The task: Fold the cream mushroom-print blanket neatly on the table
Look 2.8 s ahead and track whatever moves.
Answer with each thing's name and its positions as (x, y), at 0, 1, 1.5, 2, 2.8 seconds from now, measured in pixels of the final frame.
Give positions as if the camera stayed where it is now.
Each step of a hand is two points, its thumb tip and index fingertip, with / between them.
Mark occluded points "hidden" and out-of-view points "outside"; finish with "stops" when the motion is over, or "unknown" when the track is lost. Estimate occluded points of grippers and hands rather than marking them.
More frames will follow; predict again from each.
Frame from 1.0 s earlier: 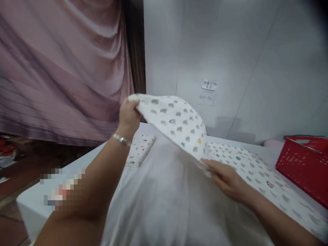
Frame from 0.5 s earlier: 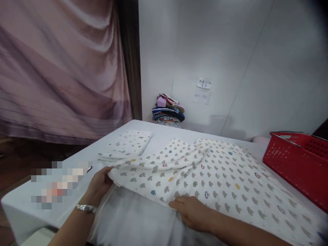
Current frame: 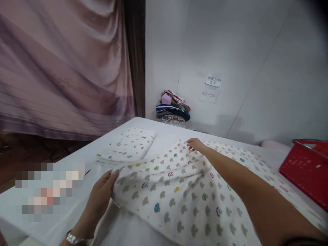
cream mushroom-print blanket: (208, 188) (170, 166) (168, 159) (184, 157) (171, 146)
right hand: (186, 145)/(186, 144) (161, 110)/(160, 109) (150, 130)/(153, 125) (140, 151)/(142, 145) unknown

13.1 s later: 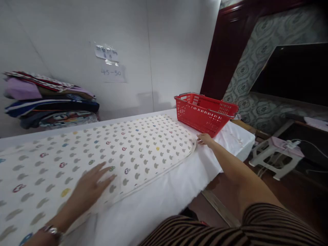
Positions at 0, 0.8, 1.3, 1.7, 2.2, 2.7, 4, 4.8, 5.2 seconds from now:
cream mushroom-print blanket: (95, 156) (105, 155) stops
left hand: (109, 176)/(110, 169) (172, 170)/(171, 170) (172, 165)/(171, 168) (173, 165)/(172, 169) (179, 163)/(179, 163) (179, 158)/(178, 162) (180, 165)/(182, 166) (186, 162)/(184, 162) (184, 158)/(184, 161)
right hand: (197, 135)/(196, 138) (194, 144)/(197, 145) (192, 143)/(196, 146) (194, 145)/(198, 146) (196, 146)/(194, 143) (192, 154)/(191, 155) (194, 144)/(196, 145) (193, 143)/(200, 145) (193, 143)/(200, 145)

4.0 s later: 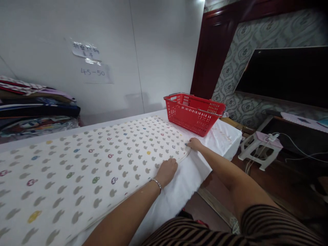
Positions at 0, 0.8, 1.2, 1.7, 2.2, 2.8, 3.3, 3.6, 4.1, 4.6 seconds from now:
cream mushroom-print blanket: (87, 164) (88, 165) (89, 165) (87, 164) (87, 164) (89, 166) (92, 171) (87, 176) stops
left hand: (173, 167)/(175, 168) (178, 164)/(177, 164) (177, 160)/(177, 163) (177, 160)/(178, 164) (178, 165)/(178, 165) (177, 165)/(177, 167) (159, 180)/(163, 179) (135, 199)/(136, 198) (133, 195)/(133, 199) (132, 200)/(134, 202)
right hand: (186, 145)/(189, 145) (185, 144)/(192, 145) (185, 143)/(191, 145) (186, 145)/(190, 146) (188, 145)/(190, 140) (191, 148)/(188, 139) (179, 159)/(175, 157) (160, 178)/(156, 177) (156, 180)/(155, 182) (157, 183)/(157, 186)

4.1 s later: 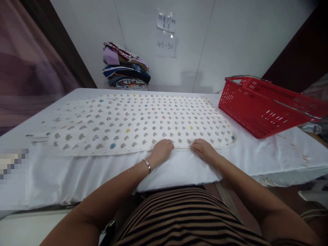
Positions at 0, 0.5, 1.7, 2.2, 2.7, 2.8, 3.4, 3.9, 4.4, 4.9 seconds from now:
cream mushroom-print blanket: (151, 121) (151, 122) (154, 122) (153, 119) (151, 118) (149, 118) (148, 118) (141, 116) (144, 117) (140, 114)
left hand: (173, 147)/(172, 150) (171, 150)/(172, 153) (145, 149)/(146, 152) (129, 153)/(133, 153) (89, 154)/(97, 149) (84, 154)/(94, 148) (75, 154)/(88, 145) (53, 158)/(64, 146) (52, 149)/(51, 154) (39, 145)/(40, 155)
right hand: (192, 147)/(189, 149) (193, 150)/(191, 152) (165, 150)/(164, 152) (163, 152)/(159, 152) (156, 153)/(155, 154) (151, 153)/(149, 153) (141, 154)/(139, 156) (131, 155)/(129, 159) (116, 133)/(115, 128) (104, 120)/(108, 115)

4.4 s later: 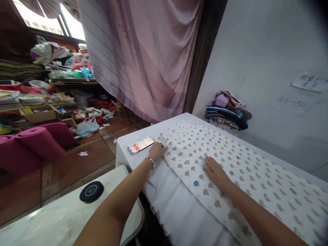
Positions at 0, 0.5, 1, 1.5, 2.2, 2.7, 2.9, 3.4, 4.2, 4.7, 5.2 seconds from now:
cream mushroom-print blanket: (249, 178) (243, 169) (238, 160) (235, 157) (240, 167) (239, 163) (242, 166) (254, 182) (269, 195) (268, 195) (266, 193)
left hand: (166, 148)/(164, 150) (166, 143)/(162, 148) (165, 141)/(161, 149) (165, 141)/(161, 148) (163, 140)/(160, 147) (164, 141)/(160, 148) (164, 141)/(161, 148) (166, 142)/(163, 147) (192, 176)/(192, 178) (192, 179)/(189, 180) (192, 181)/(188, 181)
right hand: (205, 166)/(203, 159) (198, 146)/(201, 142) (198, 135)/(200, 134) (197, 130)/(200, 128) (211, 140)/(214, 140) (209, 136)/(212, 135) (207, 145)/(208, 141) (202, 199)/(196, 190) (218, 198)/(211, 198) (214, 206)/(211, 211) (217, 208)/(213, 210)

